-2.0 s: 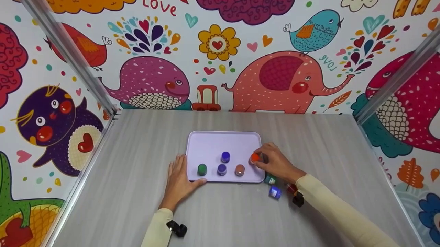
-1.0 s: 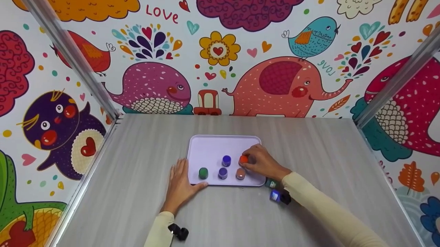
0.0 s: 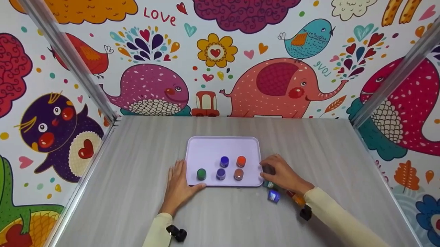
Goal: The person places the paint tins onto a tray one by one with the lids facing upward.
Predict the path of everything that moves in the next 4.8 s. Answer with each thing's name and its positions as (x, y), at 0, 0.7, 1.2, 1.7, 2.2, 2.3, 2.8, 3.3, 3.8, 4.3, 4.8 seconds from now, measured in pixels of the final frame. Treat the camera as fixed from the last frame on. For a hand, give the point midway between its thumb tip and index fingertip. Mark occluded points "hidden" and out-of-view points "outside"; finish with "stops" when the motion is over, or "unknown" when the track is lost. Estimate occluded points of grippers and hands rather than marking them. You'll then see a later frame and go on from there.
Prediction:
dark red paint tin: (290, 193) (290, 190) (290, 188) (292, 189) (291, 187) (291, 186) (288, 179) (283, 169) (274, 164) (265, 158) (253, 156)
right hand: (259, 174) (273, 181) (279, 191) (287, 192) (287, 191) (287, 190) (284, 182) (280, 174) (270, 169) (261, 164) (249, 160)

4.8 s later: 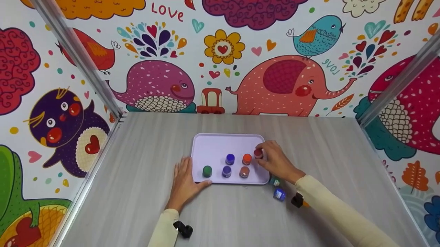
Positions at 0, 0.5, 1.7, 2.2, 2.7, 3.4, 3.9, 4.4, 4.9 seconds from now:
dark red paint tin: (258, 154) (248, 153) (224, 149) (214, 157) (213, 160) stops
right hand: (255, 158) (245, 156) (222, 153) (211, 161) (209, 164) (213, 164) (228, 162) (243, 171) (257, 182)

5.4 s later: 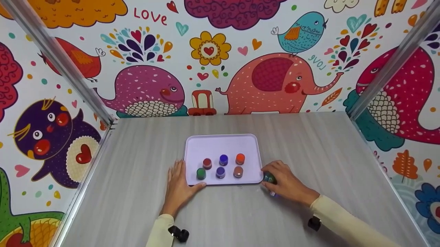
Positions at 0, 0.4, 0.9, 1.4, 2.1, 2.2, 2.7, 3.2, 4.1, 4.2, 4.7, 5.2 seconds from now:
green paint tin: (269, 178) (270, 177) (270, 175) (271, 168) (270, 158) (269, 156) (260, 150) (249, 148) (238, 146) stops
right hand: (261, 181) (264, 181) (264, 180) (267, 174) (267, 162) (267, 161) (258, 156) (249, 154) (236, 151) (235, 150) (236, 150) (243, 151)

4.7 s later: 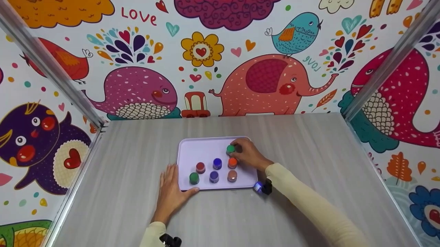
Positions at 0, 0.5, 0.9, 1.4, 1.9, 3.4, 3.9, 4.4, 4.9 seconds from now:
blue paint tin: (258, 187) (258, 187) (258, 187) (258, 187) (254, 191) (258, 189) (254, 179) (246, 166) (237, 159)
right hand: (230, 154) (238, 155) (244, 164) (250, 176) (255, 187) (259, 189) (256, 179) (248, 167) (238, 161)

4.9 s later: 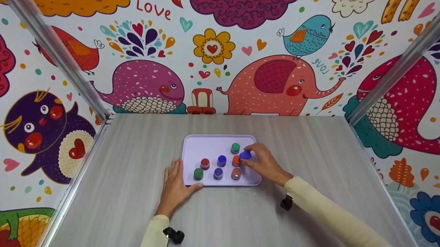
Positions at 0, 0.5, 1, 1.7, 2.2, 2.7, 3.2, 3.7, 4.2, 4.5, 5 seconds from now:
blue paint tin: (245, 156) (235, 153) (231, 152) (223, 148) stops
right hand: (243, 159) (232, 157) (228, 155) (221, 151) (219, 150) (233, 149) (253, 157) (271, 169) (287, 184) (294, 191) (297, 200)

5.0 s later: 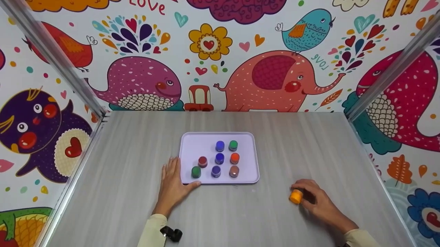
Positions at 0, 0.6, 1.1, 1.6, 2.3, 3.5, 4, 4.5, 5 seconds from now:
yellow-orange paint tin: (296, 197) (290, 196) (283, 190) (280, 184) (267, 165) (240, 152) (228, 153) (218, 152) (209, 151)
right hand: (295, 197) (289, 198) (284, 195) (281, 188) (267, 169) (239, 155) (226, 157) (216, 156) (206, 156)

